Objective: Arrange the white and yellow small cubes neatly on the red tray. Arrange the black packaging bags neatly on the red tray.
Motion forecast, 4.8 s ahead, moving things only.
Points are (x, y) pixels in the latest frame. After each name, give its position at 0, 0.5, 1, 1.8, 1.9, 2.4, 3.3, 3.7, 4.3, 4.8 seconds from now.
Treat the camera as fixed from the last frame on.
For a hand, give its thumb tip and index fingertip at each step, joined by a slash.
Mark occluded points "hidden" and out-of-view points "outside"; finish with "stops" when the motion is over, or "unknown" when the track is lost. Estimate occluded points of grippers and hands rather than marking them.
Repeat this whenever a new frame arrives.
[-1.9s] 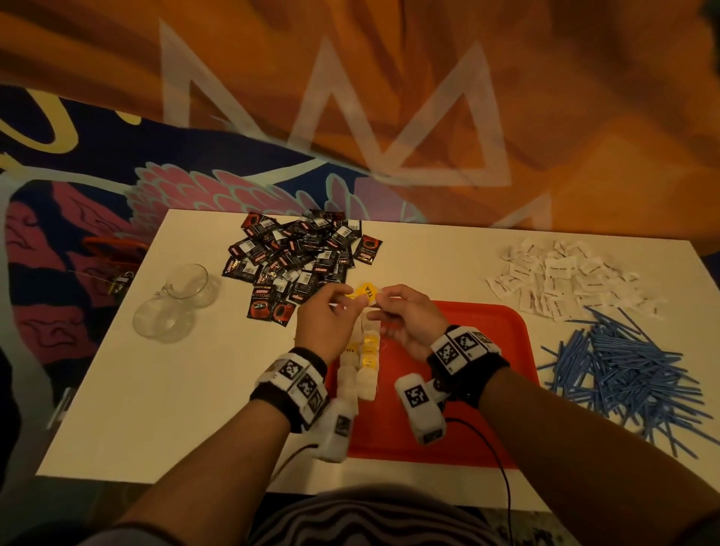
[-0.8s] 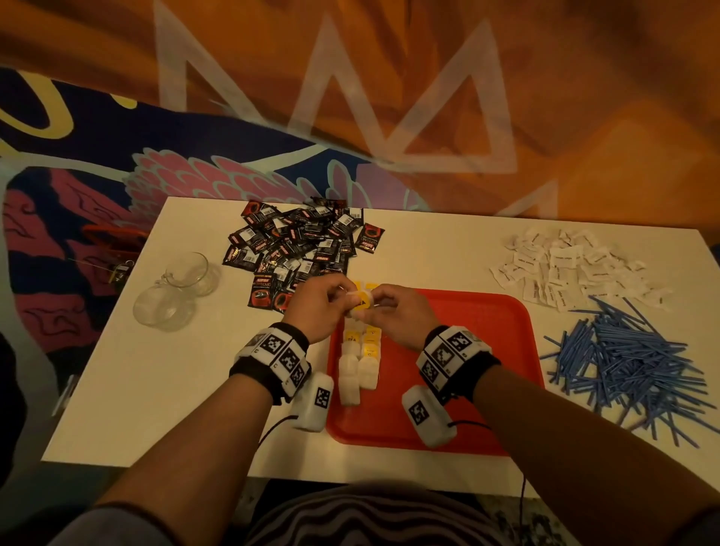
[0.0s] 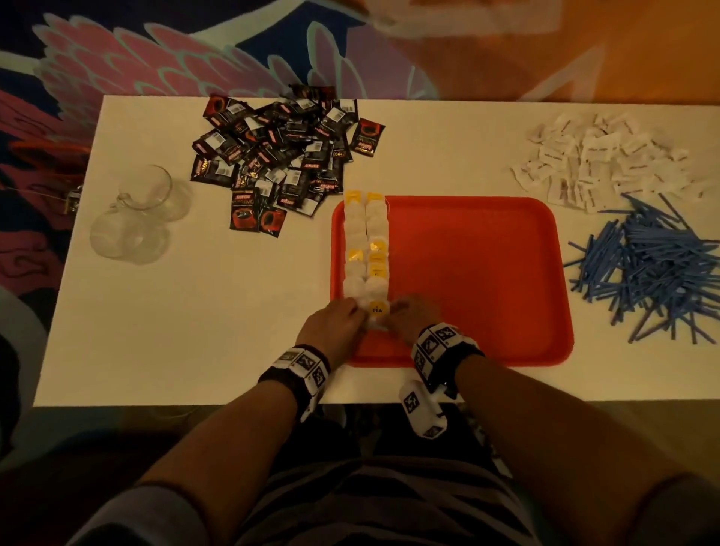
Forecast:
bunch of black sachets: (277, 196) (277, 196) (277, 196) (277, 196) (277, 196) (282, 182) (254, 251) (257, 256) (242, 275) (247, 274)
left hand: (361, 330)/(358, 318) (355, 332)/(354, 319) (352, 288)/(345, 269) (329, 251)/(321, 232) (327, 235)/(315, 215) (325, 208)/(329, 177) (268, 265)/(241, 250) (266, 265)/(235, 249) (233, 272)/(220, 261) (248, 277)/(237, 261)
right hand: (377, 315)/(383, 316) (380, 303)/(392, 300) (387, 285)/(392, 268) (377, 247)/(385, 218) (376, 246)/(384, 214) (402, 250)/(403, 227) (270, 277)/(269, 260) (280, 268)/(268, 256) (303, 271)/(298, 240) (294, 263)/(298, 246)

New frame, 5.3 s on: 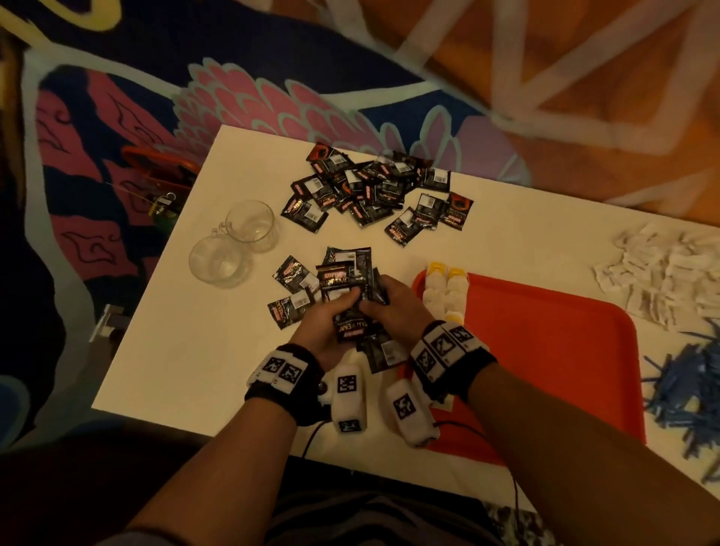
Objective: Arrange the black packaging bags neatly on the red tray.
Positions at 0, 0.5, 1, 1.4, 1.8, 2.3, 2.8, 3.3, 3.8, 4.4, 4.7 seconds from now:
bunch of black sachets: (351, 295) (423, 304) (492, 344) (521, 336) (512, 333) (522, 335) (551, 332) (566, 346) (553, 330) (535, 288) (523, 292)
left hand: (359, 292)/(367, 287) (432, 311)/(441, 300) (521, 323)/(526, 310) (525, 315)/(528, 294) (519, 306)/(534, 298) (557, 301)/(551, 285) (595, 340)/(595, 309) (610, 350)/(602, 315) (563, 345)/(560, 311) (564, 276)/(537, 262) (531, 275)/(524, 267)
right hand: (359, 301)/(359, 286) (411, 364)/(405, 246) (469, 382)/(445, 282) (513, 422)/(475, 281) (508, 424)/(480, 281) (494, 386)/(498, 274) (497, 359)/(519, 256) (520, 394)/(551, 294) (548, 261)/(546, 266) (552, 270)/(582, 261) (534, 297)/(551, 246)

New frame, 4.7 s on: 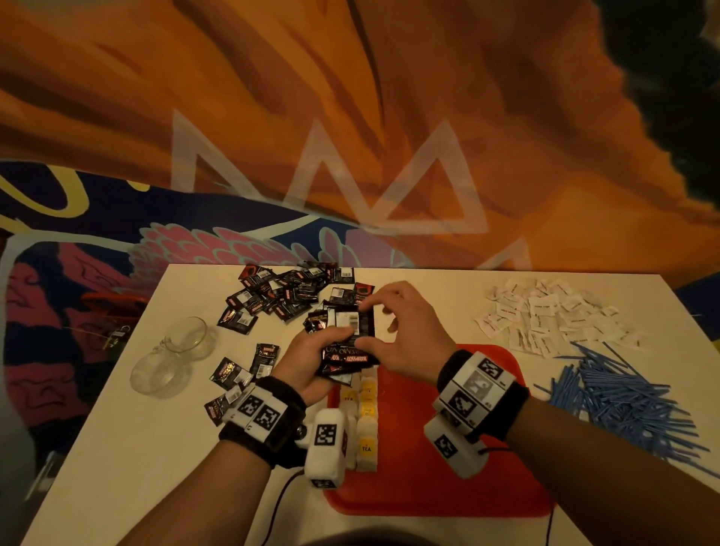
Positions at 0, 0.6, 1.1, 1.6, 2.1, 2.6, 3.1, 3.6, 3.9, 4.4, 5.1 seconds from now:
bunch of black sachets: (343, 340) (344, 344) (349, 338) (356, 336) (356, 345) (351, 333) (342, 353) (344, 343) (320, 357) (298, 384) (304, 377)
black coffee sachet: hidden hidden hidden hidden hidden (375, 304) (372, 340) (374, 339) (403, 338) (392, 345) (386, 345)
left hand: (352, 328)/(363, 325) (339, 309)/(376, 310) (331, 297)/(372, 306) (349, 308)/(384, 307) (378, 325)/(390, 313) (362, 308)/(368, 300) (352, 309)/(371, 320) (357, 315)/(358, 306) (328, 328)/(329, 325) (297, 353)/(307, 352) (310, 359)/(314, 350)
right hand: (351, 341)/(357, 307) (336, 388)/(319, 305) (343, 378)/(334, 308) (342, 368)/(332, 312) (347, 397)/(337, 285) (366, 326)/(375, 317) (389, 331)/(373, 326) (382, 348)/(388, 352) (413, 352)/(412, 352) (398, 354)/(402, 353) (396, 354)/(400, 351)

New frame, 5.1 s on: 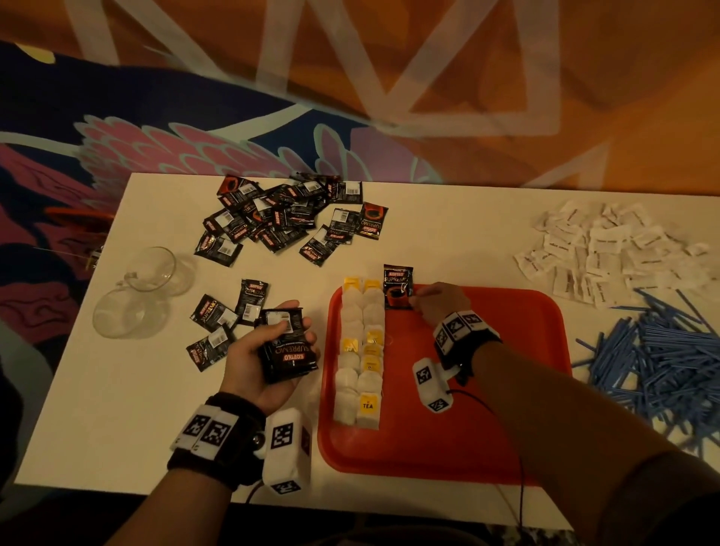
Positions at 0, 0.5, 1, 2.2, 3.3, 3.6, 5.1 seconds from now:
bunch of black sachets: (285, 346) (345, 325) (390, 334) (396, 324) hidden hidden (407, 339)
black coffee sachet: hidden (370, 311) (445, 308) (442, 296) (428, 291) (428, 293) (438, 290)
left hand: (290, 327)/(301, 305) (365, 312)/(364, 288) (421, 292)/(420, 298) (397, 331)/(404, 299) (400, 329)/(406, 300) (398, 331)/(406, 300) (427, 300)/(421, 305)
right hand: (409, 298)/(415, 294) (383, 303)/(385, 303) (462, 304)/(441, 300) (445, 301)/(452, 301) (436, 297)/(442, 294) (437, 298)/(442, 295) (444, 335)/(448, 324)

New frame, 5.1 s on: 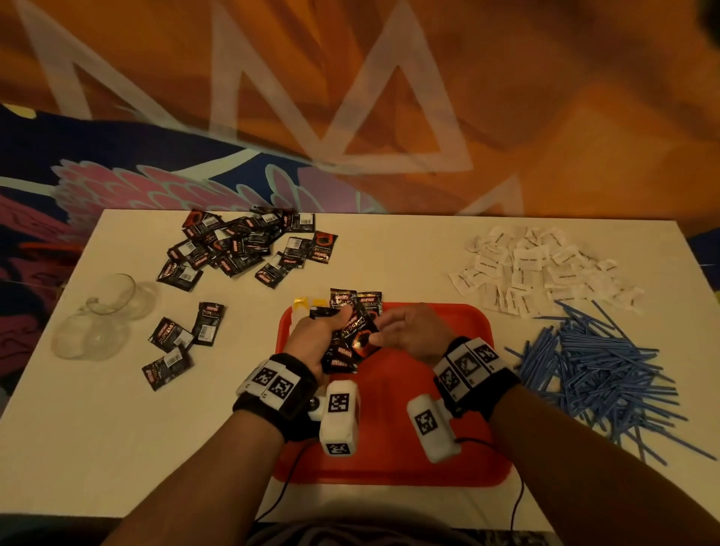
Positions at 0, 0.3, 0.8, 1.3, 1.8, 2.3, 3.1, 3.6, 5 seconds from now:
bunch of black sachets: (338, 347) (327, 345) (303, 363) (301, 365) (309, 354) (319, 347) (305, 354) (281, 351) (296, 341)
black coffee sachet: (360, 335) (390, 311) (398, 310) (395, 309) (395, 309) (391, 299) stops
black coffee sachet: hidden hidden hidden hidden hidden (339, 312) (330, 334) (344, 323) (337, 317)
left hand: (353, 311)/(352, 317) (342, 311)/(339, 322) (320, 333)/(319, 333) (316, 333)/(314, 332) (321, 339)/(328, 326) (342, 317)/(343, 316) (321, 312)/(320, 315) (292, 320)/(297, 327) (303, 343)/(312, 328)
right hand: (367, 340)/(371, 331) (400, 319)/(402, 321) (404, 323)/(408, 319) (402, 322)/(406, 316) (409, 314)/(416, 308) (350, 327)/(353, 319) (344, 332)/(348, 326) (357, 330)/(362, 327) (376, 330)/(373, 318)

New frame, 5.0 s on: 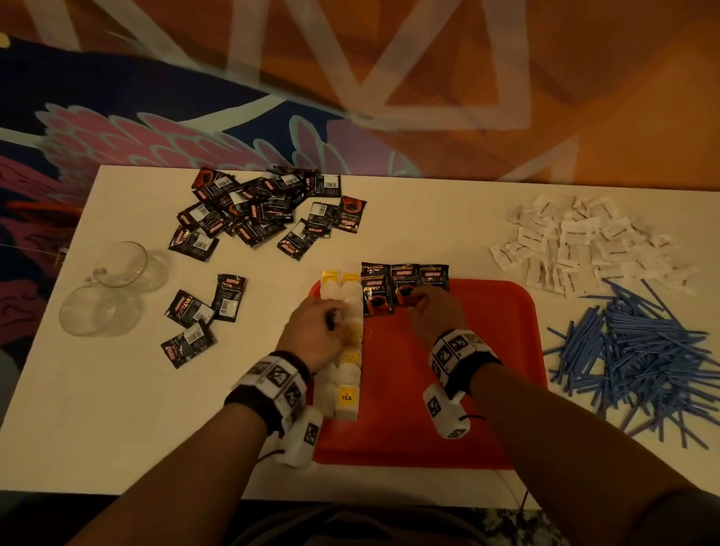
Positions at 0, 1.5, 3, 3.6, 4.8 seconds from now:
bunch of black sachets: (332, 321) hidden (352, 316) (321, 324) (327, 341)
black coffee sachet: hidden hidden (380, 315) (403, 297) (403, 303)
left hand: (341, 323)/(349, 306) (374, 319)/(371, 300) (374, 276)/(376, 295) (334, 292)/(339, 297) (339, 308)/(349, 314)
right hand: (414, 308)/(410, 295) (437, 298)/(454, 288) (390, 317)/(390, 314) (413, 303)/(418, 297) (405, 327)/(415, 317)

